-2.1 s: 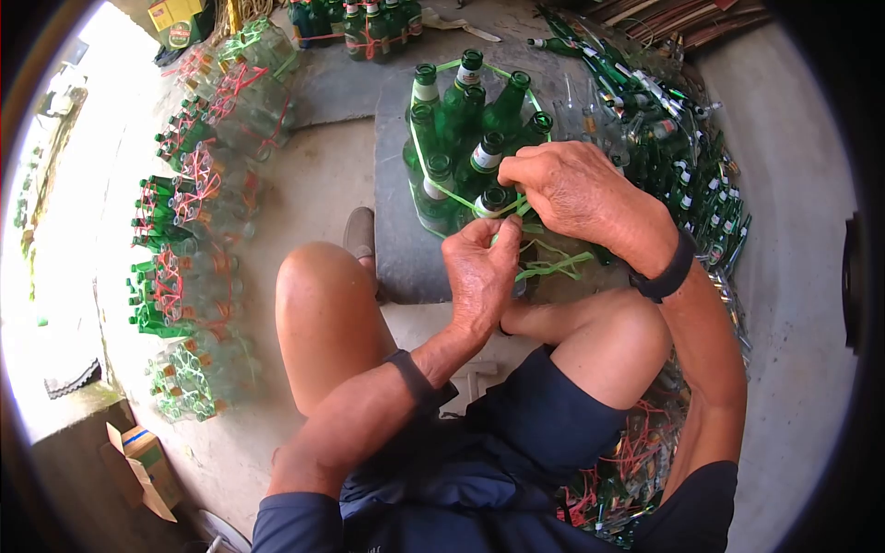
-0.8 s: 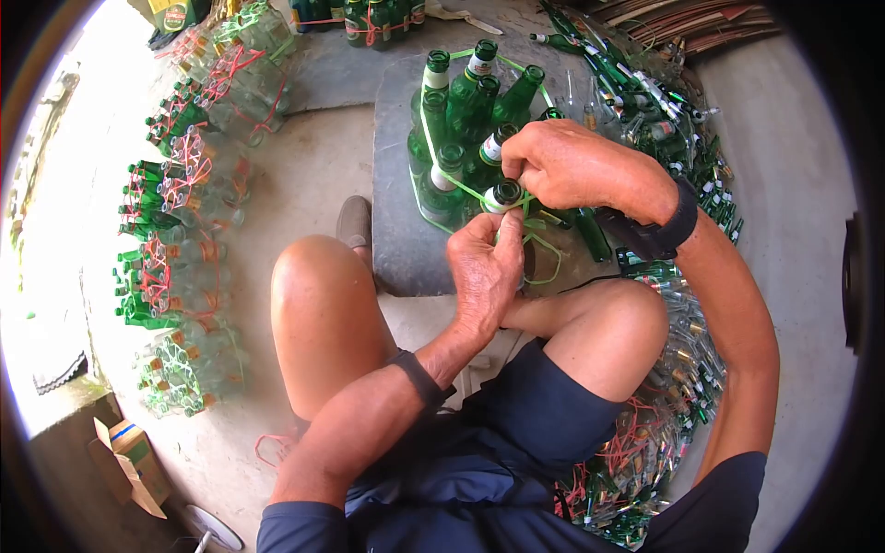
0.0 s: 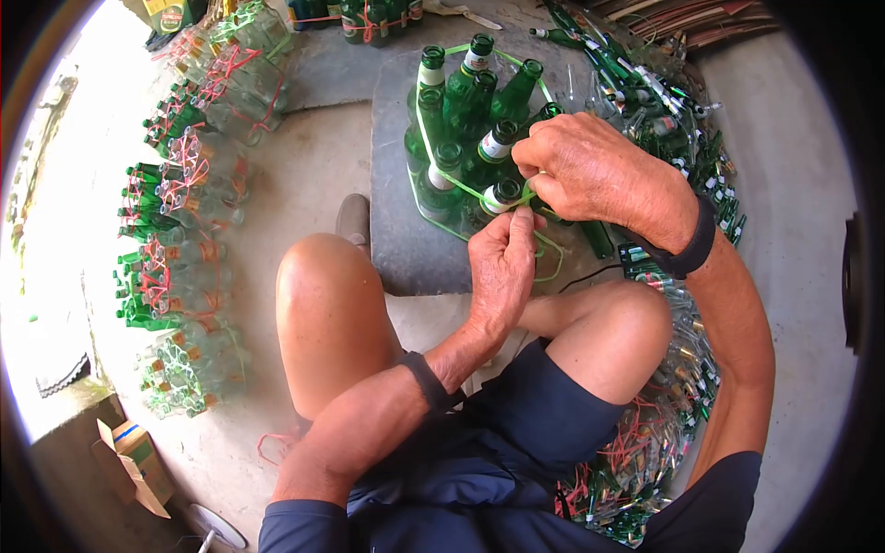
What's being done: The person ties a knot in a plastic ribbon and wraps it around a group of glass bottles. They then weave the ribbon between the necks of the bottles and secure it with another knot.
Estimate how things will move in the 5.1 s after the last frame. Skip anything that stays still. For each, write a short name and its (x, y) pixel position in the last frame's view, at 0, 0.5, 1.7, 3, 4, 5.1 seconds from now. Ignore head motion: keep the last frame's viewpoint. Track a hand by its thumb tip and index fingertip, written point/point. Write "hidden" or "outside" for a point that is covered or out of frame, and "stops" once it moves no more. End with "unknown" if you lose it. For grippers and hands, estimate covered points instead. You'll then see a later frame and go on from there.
light green plastic ribbon: (524, 200) (526, 192) (527, 185) stops
left hand: (524, 208)/(541, 230) (527, 208)/(547, 225) (529, 203)/(551, 217) (539, 197)/(554, 211) (531, 199)/(548, 214) (531, 201)/(542, 214)
right hand: (550, 175)/(545, 169) (533, 137)/(545, 168) (524, 137)/(522, 128) (523, 136)/(509, 114) (505, 105)/(492, 104) (492, 99)/(503, 95)

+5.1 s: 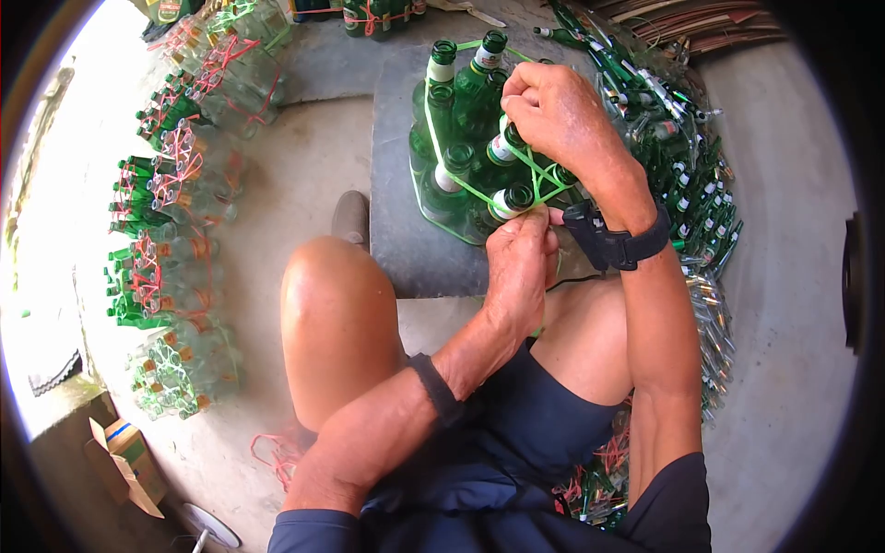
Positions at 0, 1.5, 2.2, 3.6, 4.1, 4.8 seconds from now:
left hand: (543, 207)/(554, 222) (534, 223)/(549, 232) (542, 232)/(555, 245) (535, 225)/(533, 242) (537, 231)/(528, 248) (529, 210)/(518, 222)
right hand: (507, 100)/(518, 96) (566, 192)/(553, 156) (560, 185)/(557, 158) (559, 183)/(559, 158) (555, 176)/(555, 155) (549, 181)/(550, 158)

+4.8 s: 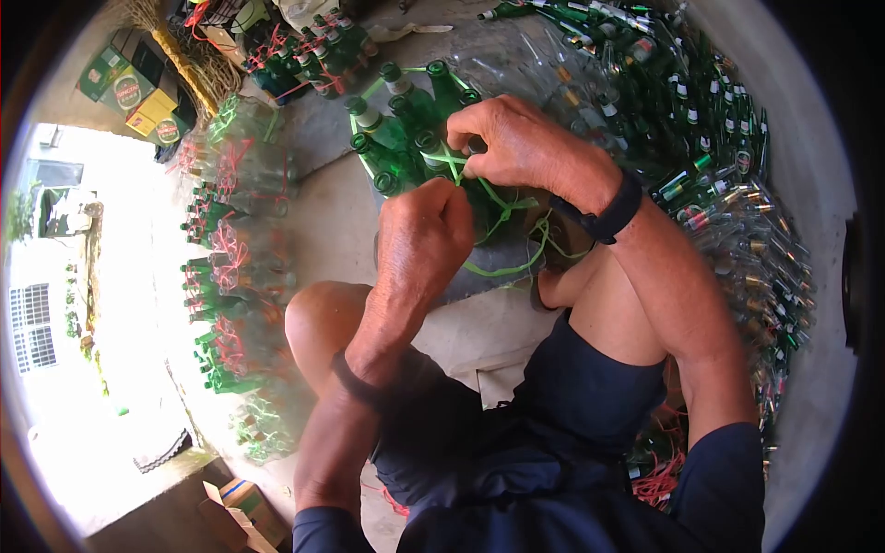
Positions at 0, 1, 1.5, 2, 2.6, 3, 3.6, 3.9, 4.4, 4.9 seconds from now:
left hand: (453, 199)/(450, 212) (417, 153)/(419, 160) (412, 159)/(412, 159) (412, 173)/(410, 171) (414, 191)/(415, 190) (420, 193)/(420, 187) (419, 194)/(420, 190) (421, 201)/(420, 193) (419, 214)/(421, 208) (423, 207)/(428, 201)
right hand: (477, 163)/(468, 143) (474, 156)/(459, 147) (473, 156)/(464, 146) (468, 159)/(467, 141) (468, 160)/(465, 140) (470, 158)/(467, 142) (461, 162)/(464, 142) (462, 163)/(464, 141) (460, 166)/(457, 146) (448, 133)/(435, 128)

